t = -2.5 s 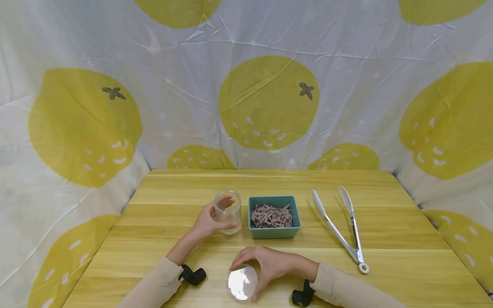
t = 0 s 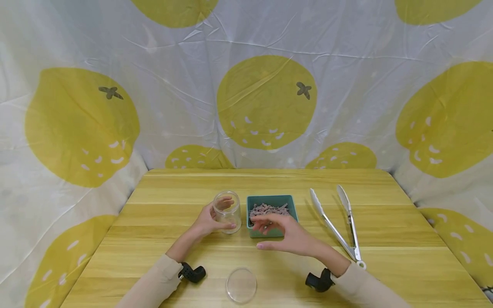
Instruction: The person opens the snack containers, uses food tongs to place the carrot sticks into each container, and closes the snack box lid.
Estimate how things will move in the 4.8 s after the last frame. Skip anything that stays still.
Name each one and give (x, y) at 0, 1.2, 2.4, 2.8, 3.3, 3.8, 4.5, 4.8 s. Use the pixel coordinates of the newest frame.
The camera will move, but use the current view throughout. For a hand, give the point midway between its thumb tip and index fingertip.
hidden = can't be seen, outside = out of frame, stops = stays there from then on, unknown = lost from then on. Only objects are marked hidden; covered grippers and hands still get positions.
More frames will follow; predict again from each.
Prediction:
metal food tongs: (341, 225) (341, 225) (341, 225) (340, 225) (341, 225) (340, 227) (340, 218) (337, 212)
right hand: (250, 233) (319, 197) (335, 210) (334, 215) (335, 217) (335, 216) (334, 206) (328, 202)

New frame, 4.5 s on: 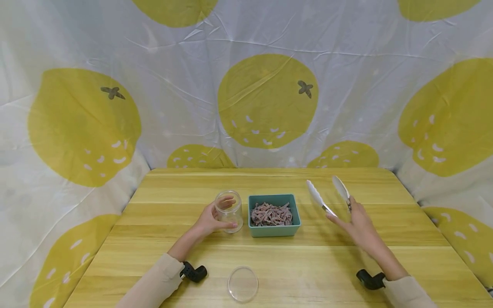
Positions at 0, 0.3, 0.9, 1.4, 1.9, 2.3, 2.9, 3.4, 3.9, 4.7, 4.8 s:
metal food tongs: (342, 217) (339, 211) (323, 211) (312, 212) (308, 210) (306, 210) (306, 209) (307, 207) (306, 205) (307, 198) (306, 196)
small bunch of purple snack sticks: hidden hidden hidden hidden hidden hidden hidden (266, 207) (264, 204) (261, 198) (260, 196)
right hand: (336, 205) (330, 201) (310, 206) (300, 210) (295, 210) (294, 212) (293, 211) (293, 210) (294, 206) (295, 199) (295, 198)

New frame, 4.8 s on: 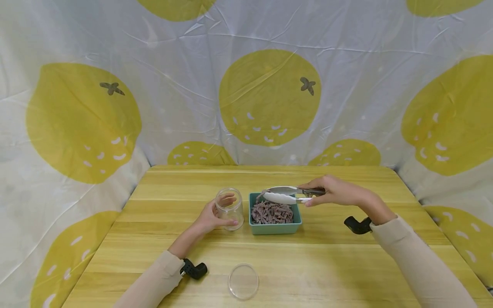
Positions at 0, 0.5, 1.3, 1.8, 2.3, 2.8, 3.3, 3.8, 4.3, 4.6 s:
metal food tongs: (308, 196) (302, 186) (276, 183) (268, 188) (266, 189) (267, 188) (285, 183) (296, 191) (295, 198) (295, 199)
small bunch of purple snack sticks: (261, 195) (254, 185) (227, 186) (224, 194) (222, 200) hidden hidden hidden hidden hidden
right hand: (297, 197) (290, 187) (264, 186) (256, 191) (254, 193) (255, 191) (273, 185) (285, 194) (284, 201) (284, 201)

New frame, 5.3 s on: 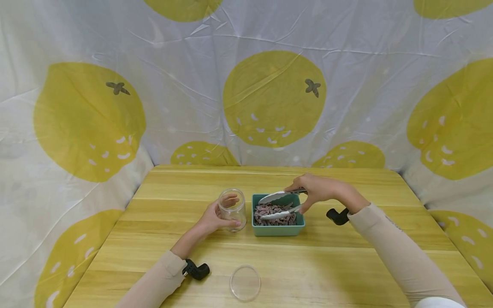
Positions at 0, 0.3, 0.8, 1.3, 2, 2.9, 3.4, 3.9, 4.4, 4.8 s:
metal food tongs: (298, 198) (299, 198) (300, 196) (300, 198) (300, 201) (305, 200) (305, 197) (306, 191) (303, 182) (294, 181)
small bunch of purple snack sticks: hidden hidden hidden hidden hidden (262, 208) (262, 204) (262, 198) (256, 189) (245, 187)
right hand: (287, 203) (290, 202) (291, 201) (292, 201) (291, 205) (293, 203) (294, 199) (296, 192) (293, 184) (282, 182)

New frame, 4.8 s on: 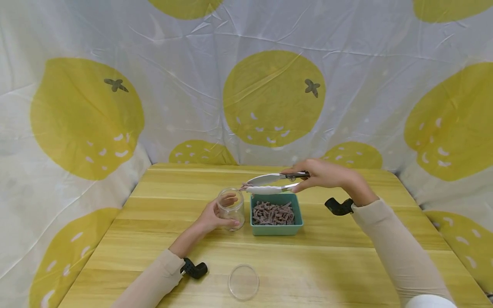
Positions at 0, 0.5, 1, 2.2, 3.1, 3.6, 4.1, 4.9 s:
metal food tongs: (293, 181) (277, 183) (274, 186) (282, 184) (296, 199) (295, 200) (297, 201) (293, 205)
small bunch of purple snack sticks: (244, 187) (229, 189) (229, 195) hidden hidden hidden hidden hidden
right hand: (281, 182) (265, 184) (262, 189) (268, 187) (286, 200) (285, 202) (288, 203) (283, 207)

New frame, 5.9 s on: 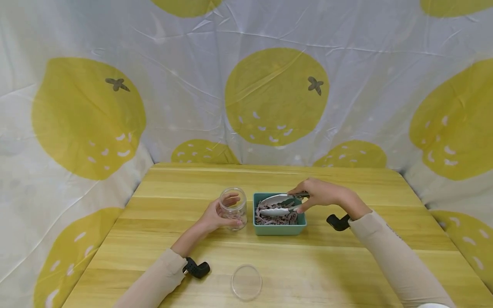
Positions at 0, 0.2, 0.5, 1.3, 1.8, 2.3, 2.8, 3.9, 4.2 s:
metal food tongs: (297, 202) (297, 202) (297, 201) (299, 198) (301, 194) (298, 186) (281, 185) (277, 186) (286, 188)
small bunch of purple snack sticks: hidden hidden (260, 207) (260, 204) (258, 195) (250, 188) (234, 190) hidden hidden
right hand: (288, 204) (288, 204) (288, 203) (290, 201) (291, 195) (286, 187) (270, 187) (265, 189) (274, 190)

